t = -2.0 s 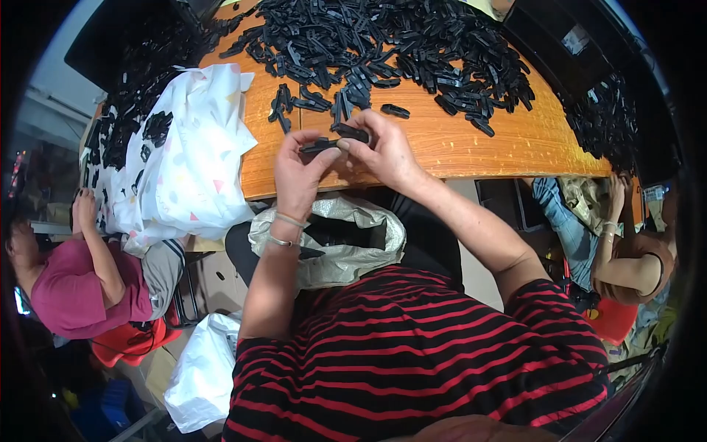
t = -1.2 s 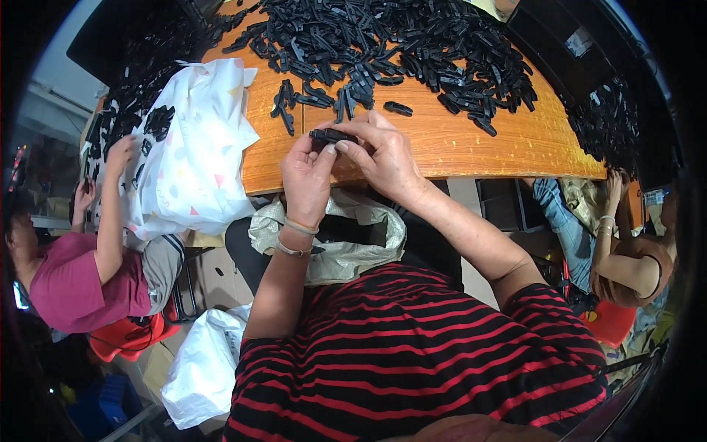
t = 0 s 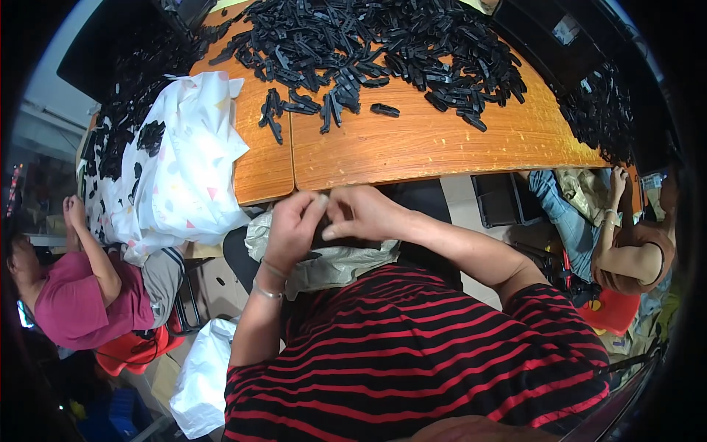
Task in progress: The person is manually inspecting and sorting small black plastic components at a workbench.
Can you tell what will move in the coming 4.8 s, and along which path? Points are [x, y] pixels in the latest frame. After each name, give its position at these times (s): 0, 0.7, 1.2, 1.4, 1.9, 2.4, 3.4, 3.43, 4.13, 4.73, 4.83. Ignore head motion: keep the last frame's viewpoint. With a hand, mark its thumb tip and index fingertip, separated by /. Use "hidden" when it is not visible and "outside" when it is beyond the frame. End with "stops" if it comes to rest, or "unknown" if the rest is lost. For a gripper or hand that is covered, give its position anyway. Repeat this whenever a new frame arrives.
black plastic clip piece: [384, 109] [381, 104] [340, 132] [339, 136] [338, 141] [331, 145] [307, 182] [308, 185] hidden hidden hidden
black plastic clip piece: [326, 114] [326, 114] [331, 131] [325, 143] [322, 139] [315, 147] [300, 186] [301, 191] hidden hidden hidden
black plastic clip piece: [436, 102] [436, 102] [436, 102] [436, 102] [436, 102] [436, 102] [436, 102] [436, 102] [426, 100] [361, 132] [360, 139]
left hand: [325, 203]/[326, 201] [319, 124]/[311, 112] [335, 147]/[335, 136] [345, 154]/[339, 134] [330, 149]/[325, 134] [325, 151]/[318, 131] [316, 179]/[317, 172] [319, 186]/[320, 181] [340, 130]/[347, 115] [339, 134]/[335, 119] [338, 137]/[333, 122]
right hand: [328, 238]/[338, 217] [375, 111]/[372, 96] [342, 146]/[343, 133] [343, 146]/[341, 132] [344, 149]/[338, 139] [340, 152]/[338, 140] [318, 196]/[326, 181] [319, 206]/[328, 190] [428, 103]/[431, 92] [365, 136]/[364, 121] [363, 144]/[363, 128]

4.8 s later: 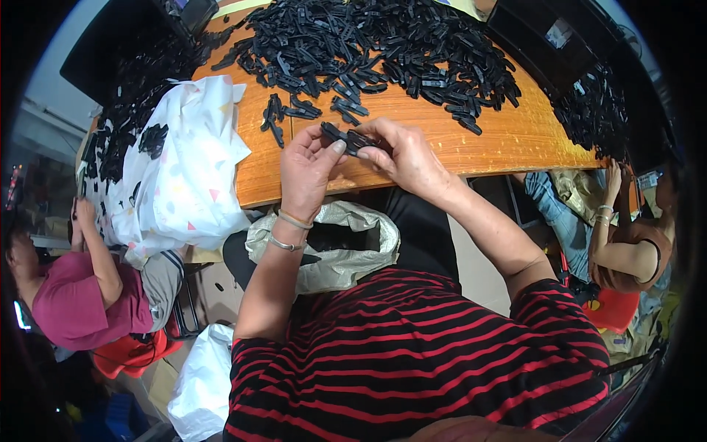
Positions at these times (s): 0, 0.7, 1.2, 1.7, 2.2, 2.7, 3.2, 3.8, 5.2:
black plastic clip piece: [336, 136] [330, 140] [329, 149] hidden hidden hidden hidden hidden hidden
black plastic clip piece: [361, 140] [344, 142] [341, 148] hidden hidden hidden hidden hidden hidden
black plastic clip piece: [346, 115] [346, 115] [346, 115] [346, 115] [351, 120] [346, 121] [343, 141] [341, 146] [315, 198]
black plastic clip piece: hidden hidden hidden hidden hidden [396, 92] [380, 131] [357, 131] [323, 199]
left hand: [339, 140]/[334, 126] [344, 147]/[334, 130] [346, 156]/[334, 138] [320, 207]/[319, 208] [343, 121]/[348, 112] [339, 129]/[337, 116] [340, 138]/[340, 130] [337, 147]/[336, 134] [322, 198]/[322, 195]
right hand: [364, 146]/[364, 131] [357, 150]/[353, 133] [347, 162]/[347, 136] [350, 198]/[355, 187] [411, 87]/[405, 82] [399, 100]/[394, 86] [369, 122]/[390, 119] [365, 140]/[366, 127] [323, 224]/[336, 204]

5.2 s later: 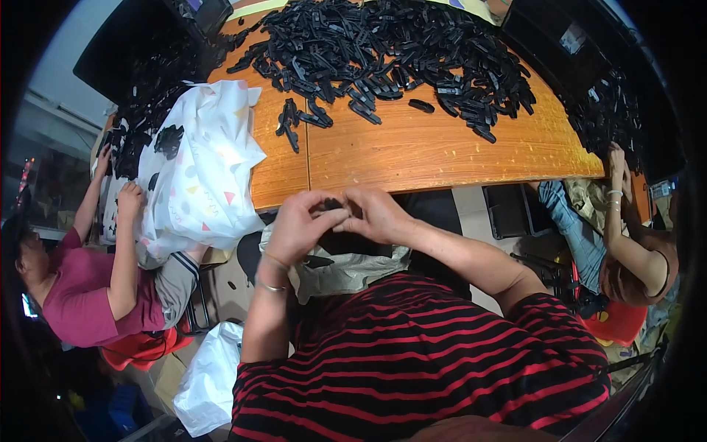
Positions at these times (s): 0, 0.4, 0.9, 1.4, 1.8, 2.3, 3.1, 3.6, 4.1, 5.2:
black plastic clip piece: [292, 138] [288, 139] [283, 134] [320, 157] [321, 152] [313, 145] [327, 158] [322, 199] hidden hidden
black plastic clip piece: [421, 105] [421, 105] [409, 117] [330, 151] [333, 143] [334, 145] [337, 154] hidden hidden hidden
black plastic clip piece: hidden hidden hidden [314, 118] [314, 118] [314, 118] [314, 118] [314, 118] [314, 118] [341, 125]
black plastic clip piece: hidden hidden hidden hidden hidden hidden hidden hidden [388, 95] [357, 127]
left hand: [335, 204]/[335, 201] [298, 140]/[282, 135] [281, 144]/[276, 135] [334, 157]/[328, 140] [332, 157]/[322, 140] [323, 149]/[318, 136] [340, 160]/[331, 142] [335, 201]/[333, 196] [308, 125]/[310, 111] [351, 134]/[340, 115]
right hand: [336, 229]/[349, 210] [368, 187]/[370, 175] [410, 123]/[403, 113] [342, 156]/[328, 137] [343, 151]/[334, 130] [342, 149]/[336, 133] [347, 159]/[346, 135] [340, 216]/[345, 196] [393, 100]/[394, 91] [354, 134]/[360, 118]

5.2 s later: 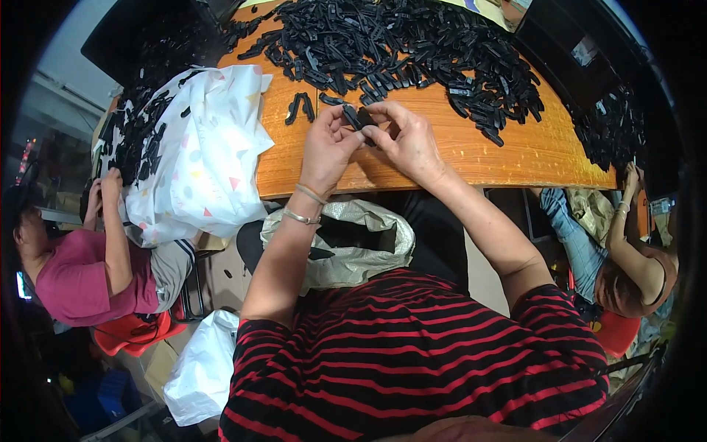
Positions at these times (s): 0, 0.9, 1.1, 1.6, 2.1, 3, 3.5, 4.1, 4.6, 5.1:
black plastic clip piece: [352, 117] [341, 127] [341, 128] [342, 139] [338, 141] [341, 156] [334, 148] [345, 154] [329, 207] hidden
black plastic clip piece: [367, 120] [357, 131] [357, 132] [352, 138] [352, 145] [367, 145] [353, 148] [360, 153] [334, 208] hidden
left hand: [361, 128]/[351, 108] [348, 137]/[343, 113] [352, 138]/[346, 113] [358, 145]/[348, 124] [348, 148]/[341, 124] [338, 152]/[339, 138] [346, 152]/[340, 131] [356, 160]/[349, 138] [341, 208]/[342, 203] [336, 230]/[336, 222]
right hand: [364, 128]/[370, 112] [364, 137]/[366, 126] [366, 138]/[366, 125] [357, 152]/[361, 126] [355, 154]/[359, 129] [369, 156]/[367, 138] [363, 156]/[358, 139] [359, 162]/[366, 137] [335, 231]/[351, 212] [438, 164]/[444, 151]

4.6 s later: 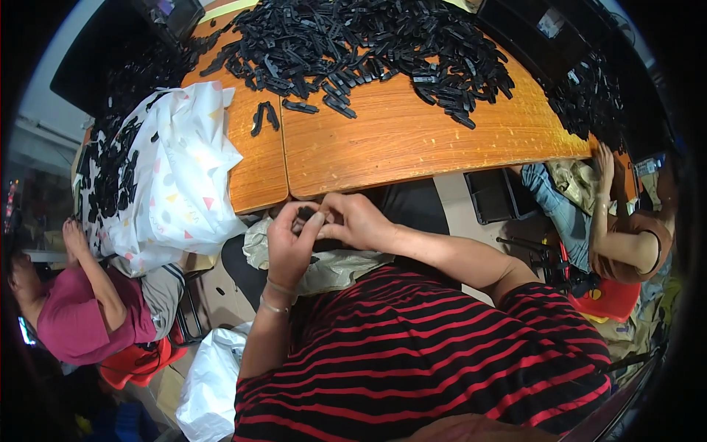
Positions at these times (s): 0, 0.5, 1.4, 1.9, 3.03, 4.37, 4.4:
black plastic clip piece: [257, 119] [257, 119] [266, 130] [269, 128] [308, 147] hidden hidden
black plastic clip piece: [424, 95] [424, 95] [395, 122] [398, 123] [325, 150] hidden hidden
left hand: [318, 213]/[318, 207] [316, 235]/[316, 227] [256, 129]/[252, 129] [270, 136]/[261, 128] [330, 157]/[316, 135] [307, 270]/[304, 257] [307, 271]/[304, 261]
right hand: [315, 237]/[329, 216] [411, 156]/[416, 142] [398, 115]/[406, 112] [392, 124]/[391, 111] [338, 157]/[336, 142] [342, 249]/[337, 228] [344, 242]/[340, 222]

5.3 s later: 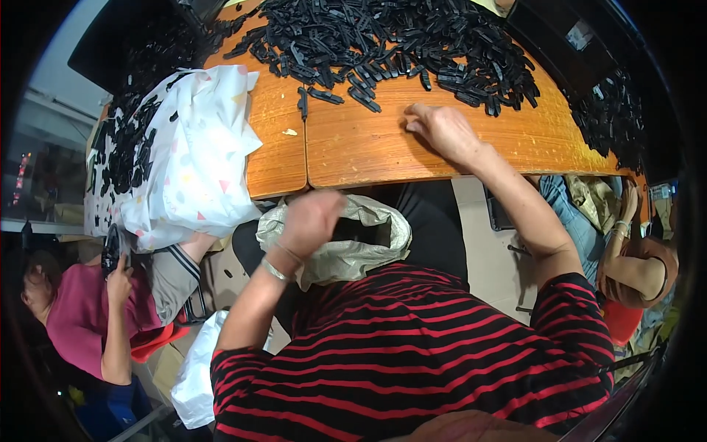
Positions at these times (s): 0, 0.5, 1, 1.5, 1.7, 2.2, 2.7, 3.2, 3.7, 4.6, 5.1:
black plastic clip piece: [303, 103] [300, 97] [295, 122] [319, 135] [321, 135] [332, 143] hidden hidden hidden hidden hidden
black plastic clip piece: [411, 118] [402, 143] [359, 137] [342, 140] [339, 141] [341, 147] hidden hidden hidden hidden hidden
black plastic clip piece: [325, 96] [325, 96] [325, 96] [325, 96] [325, 96] [325, 96] [325, 96] [329, 97] [322, 114] [347, 128] [341, 135]
left hand: [334, 207]/[335, 204] [289, 109]/[295, 103] [296, 132]/[295, 119] [326, 140]/[320, 125] [340, 145]/[322, 122] [345, 154]/[334, 132] [331, 194]/[330, 191] [320, 109]/[323, 98] [320, 124]/[313, 112] [364, 139]/[349, 131] [344, 147]/[334, 153]
right hand: [411, 124]/[411, 114] [411, 146]/[410, 135] [365, 146]/[366, 134] [346, 148]/[343, 131] [348, 149]/[342, 130] [340, 160]/[343, 138] [340, 205]/[347, 187] [422, 76]/[424, 70] [415, 101]/[404, 91] [364, 127]/[362, 122] [419, 91]/[419, 83]

